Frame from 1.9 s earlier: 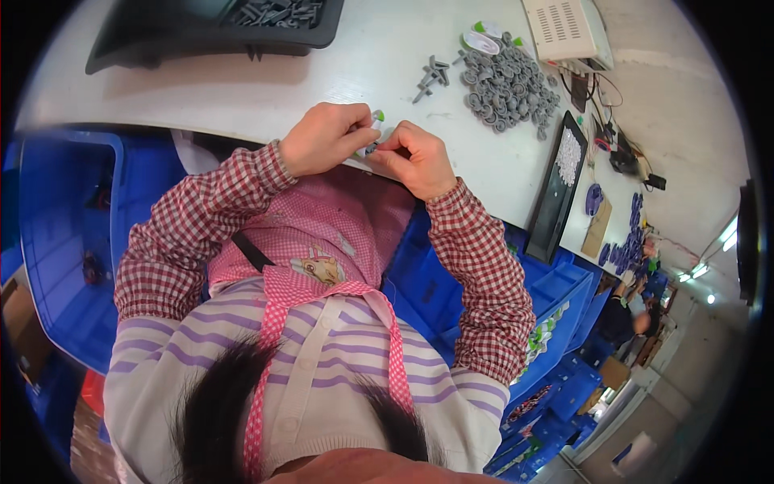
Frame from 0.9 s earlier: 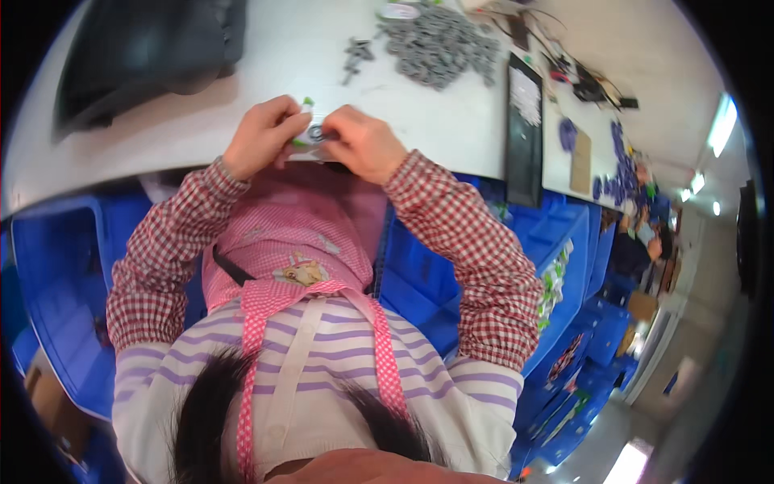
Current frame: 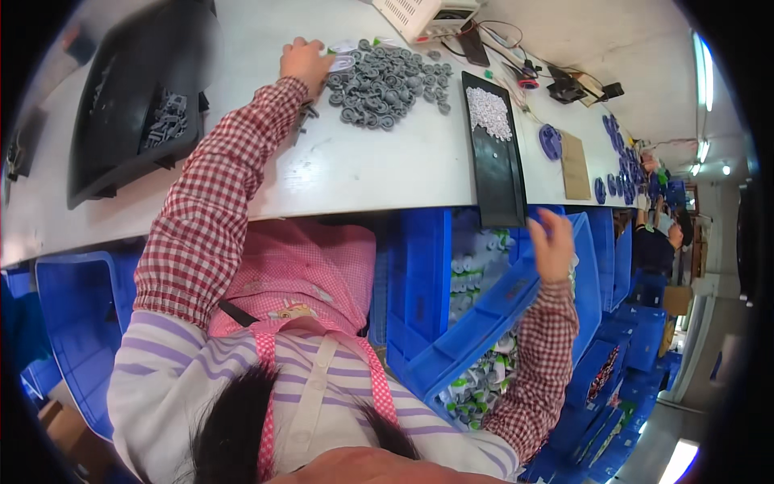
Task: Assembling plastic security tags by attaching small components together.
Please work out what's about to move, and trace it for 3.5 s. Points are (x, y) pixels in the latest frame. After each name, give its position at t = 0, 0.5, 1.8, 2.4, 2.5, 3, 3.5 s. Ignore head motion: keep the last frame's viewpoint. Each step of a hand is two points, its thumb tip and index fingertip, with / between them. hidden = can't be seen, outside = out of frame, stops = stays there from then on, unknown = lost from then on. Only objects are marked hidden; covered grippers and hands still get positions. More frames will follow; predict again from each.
white and green plastic shell: (337, 62) (330, 30) (254, 183) (259, 197) (258, 196) (270, 178) (260, 161)
left hand: (328, 58)/(319, 49) (328, 35)/(323, 39) (246, 195)/(251, 176) (247, 203)/(255, 189) (252, 208)/(258, 197) (254, 171)/(266, 160) (273, 175)/(260, 160)
right hand: (532, 225)/(541, 212) (328, 114)/(324, 110) (265, 214)/(261, 202) (279, 213)/(273, 207) (267, 214)/(270, 206) (315, 167)/(323, 146) (451, 119)/(448, 108)

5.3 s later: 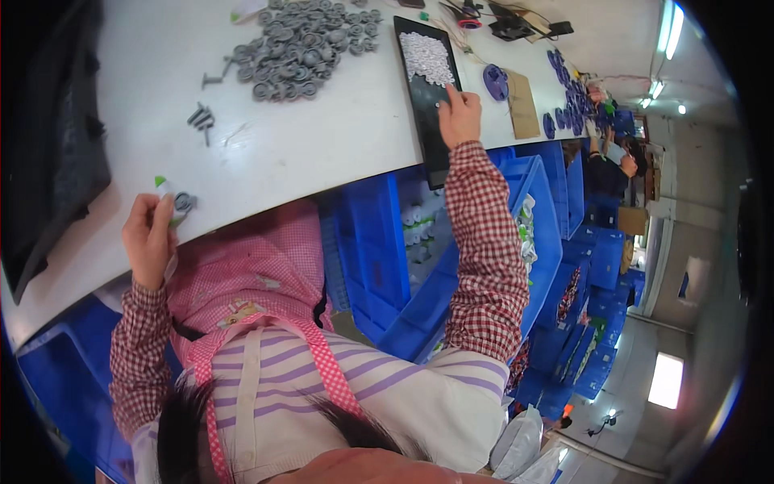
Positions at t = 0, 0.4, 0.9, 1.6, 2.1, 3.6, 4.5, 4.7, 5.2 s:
white and green plastic shell: (167, 200) (164, 201) (187, 191) (193, 188) (170, 195) hidden hidden hidden hidden
white and green plastic shell: (247, 10) (247, 10) (247, 10) (247, 10) hidden (186, 21) (155, 196) (163, 193) (177, 213)
grey T-shaped pin: hidden hidden hidden hidden hidden hidden (205, 152) (197, 186) (194, 216)
left hand: (168, 201)/(170, 210) (164, 203)/(164, 212) (188, 199)/(185, 206) (190, 201)/(185, 206) (168, 197)/(172, 202) (191, 27)/(195, 42) (157, 198)/(156, 185) (164, 197)/(164, 178) (177, 218)/(174, 202)
right hand: (438, 107)/(442, 85) (436, 112)/(435, 96) (212, 203)/(211, 201) (214, 201)/(223, 195) (199, 209)/(198, 194) (219, 119)/(213, 112) (213, 166)/(207, 148) (203, 207)/(197, 184) (211, 227)/(207, 221)

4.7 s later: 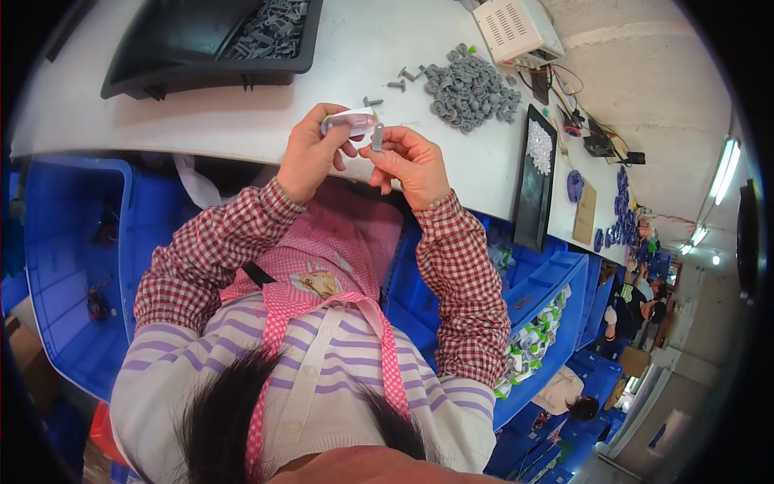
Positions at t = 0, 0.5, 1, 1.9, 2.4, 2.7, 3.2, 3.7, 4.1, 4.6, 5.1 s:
white and green plastic shell: (350, 123) (346, 146) (352, 156) (315, 125) (319, 133) (323, 126) (346, 139) (335, 139) (334, 141) (336, 140) (350, 142)
grey T-shaped pin: (377, 138) (358, 158) (355, 168) hidden hidden hidden hidden hidden hidden hidden hidden
grey plastic wheel: hidden hidden hidden hidden hidden (373, 152) (355, 150) (341, 151) (337, 153) (340, 152) (355, 157)
small white cap: hidden hidden hidden hidden hidden hidden hidden hidden hidden (542, 172) (357, 155)
left hand: (346, 127)/(349, 115) (342, 150)/(348, 137) (342, 157)/(349, 154) (313, 134)/(301, 117) (308, 135)/(305, 121) (315, 141)/(311, 129) (346, 149)/(341, 149) (330, 144)/(324, 149) (325, 142)/(319, 149) (326, 144)/(320, 149) (349, 148)/(344, 153)
right hand: (375, 156)/(375, 137) (366, 175)/(369, 168) (361, 175)/(371, 169) (445, 123)/(445, 117) (364, 141)/(369, 141) (354, 170)/(374, 140) (366, 162)/(362, 151) (486, 174)/(490, 156) (532, 189)/(536, 175) (541, 176)/(538, 170) (363, 165)/(365, 161)

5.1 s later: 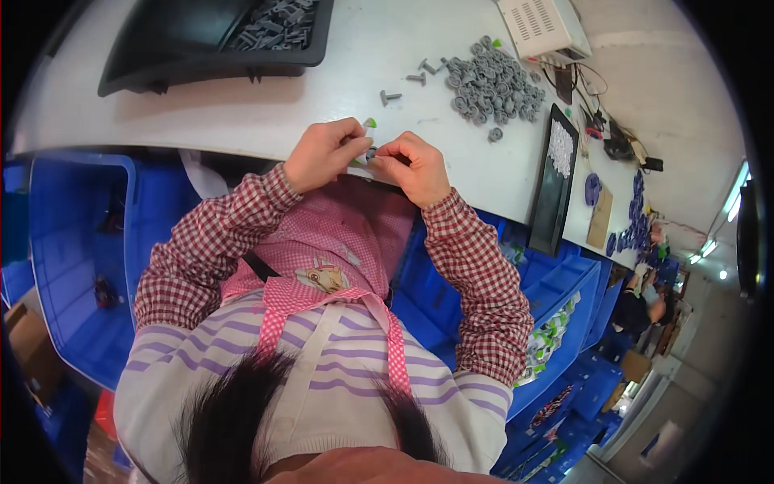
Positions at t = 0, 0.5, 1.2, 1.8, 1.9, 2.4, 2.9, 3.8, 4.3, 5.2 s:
white and green plastic shell: (365, 138) (368, 141) (360, 140) (581, 307) hidden hidden hidden hidden hidden hidden
white and green plastic shell: (501, 46) (501, 46) (501, 46) (501, 46) (501, 46) (501, 46) (461, 58) (332, 120) (367, 136) (350, 131)
grey T-shaped pin: hidden hidden hidden hidden hidden hidden hidden (404, 114) (379, 155) (349, 146)
left hand: (364, 144)/(358, 149) (365, 149)/(361, 150) (357, 143)/(354, 147) (422, 173)/(424, 167) (431, 140)/(432, 138) (465, 18)/(457, 14) (503, 39)/(494, 31) (329, 125)/(331, 112) (358, 145)/(364, 129) (337, 122)/(333, 107)
right hand: (378, 163)/(381, 158) (377, 165)/(386, 163) (373, 162)/(384, 153) (572, 315)/(578, 314) (573, 333)/(581, 334) (490, 148)/(494, 137) (433, 145)/(435, 135) (410, 120)/(400, 117) (380, 171)/(375, 160) (484, 135)/(496, 128)

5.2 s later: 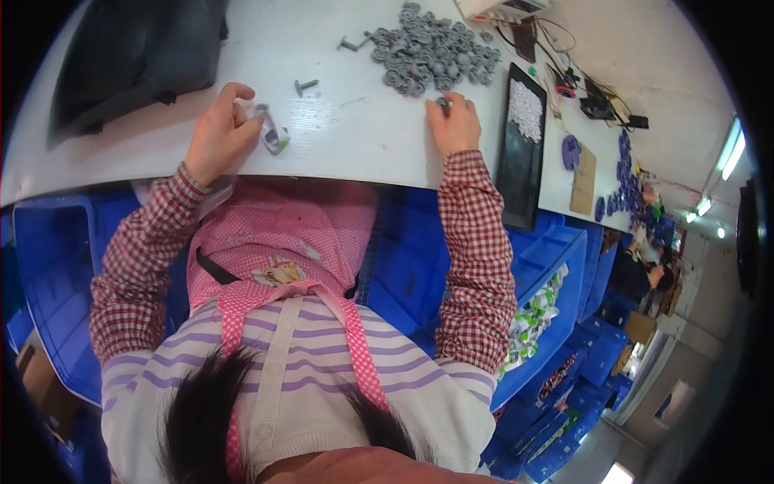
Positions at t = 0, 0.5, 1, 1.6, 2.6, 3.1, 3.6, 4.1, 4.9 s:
white and green plastic shell: (271, 129) (260, 128) (266, 131) (259, 135) (268, 133) (294, 136) (273, 131) (288, 132) hidden
grey plastic wheel: (443, 105) (336, 136) (287, 139) (276, 143) (278, 149) hidden hidden hidden hidden
left hand: (257, 124)/(253, 108) (264, 138)/(255, 124) (270, 136)/(263, 140) (260, 138)/(252, 145) (269, 140)/(265, 145) (278, 143)/(278, 144) (270, 130)/(269, 137) (276, 126)/(282, 129) (271, 226)/(276, 221)
right hand: (431, 106)/(446, 97) (341, 144)/(338, 118) (297, 152)/(288, 130) (523, 160)/(535, 145) (457, 141)/(452, 143) (300, 163)/(296, 156) (270, 148)/(287, 139) (298, 151)/(304, 139) (543, 259)/(559, 242)

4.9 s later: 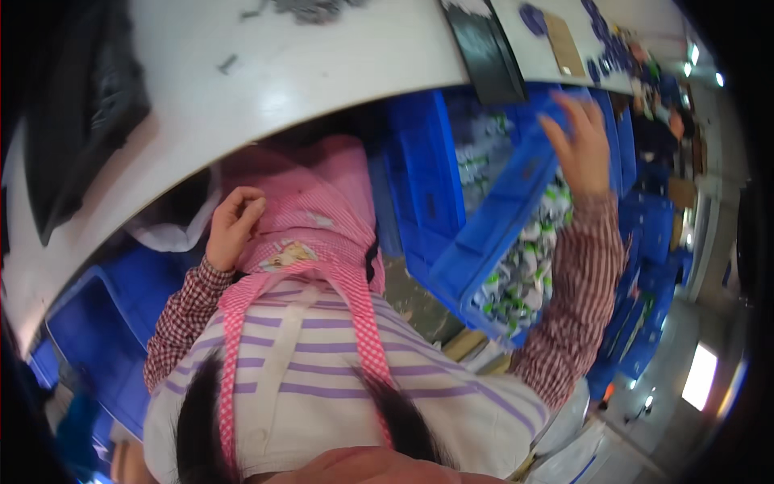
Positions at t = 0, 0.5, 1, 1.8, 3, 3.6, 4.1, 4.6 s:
stack of white and green shells: hidden hidden hidden hidden hidden (453, 140) (496, 150) (232, 66)
left hand: (260, 206)/(264, 199) (278, 205)/(282, 202) (290, 193)/(294, 189) (309, 187)/(312, 186) (308, 183)/(311, 185) (306, 187)/(308, 188) (315, 203)/(319, 200) (224, 126)/(208, 96)
right hand: (547, 124)/(555, 100) (483, 139)/(483, 135) (460, 143)/(481, 136) (416, 165)/(432, 170) (426, 143)/(434, 146) (453, 131)/(456, 130) (483, 136)/(489, 135) (219, 90)/(216, 80)

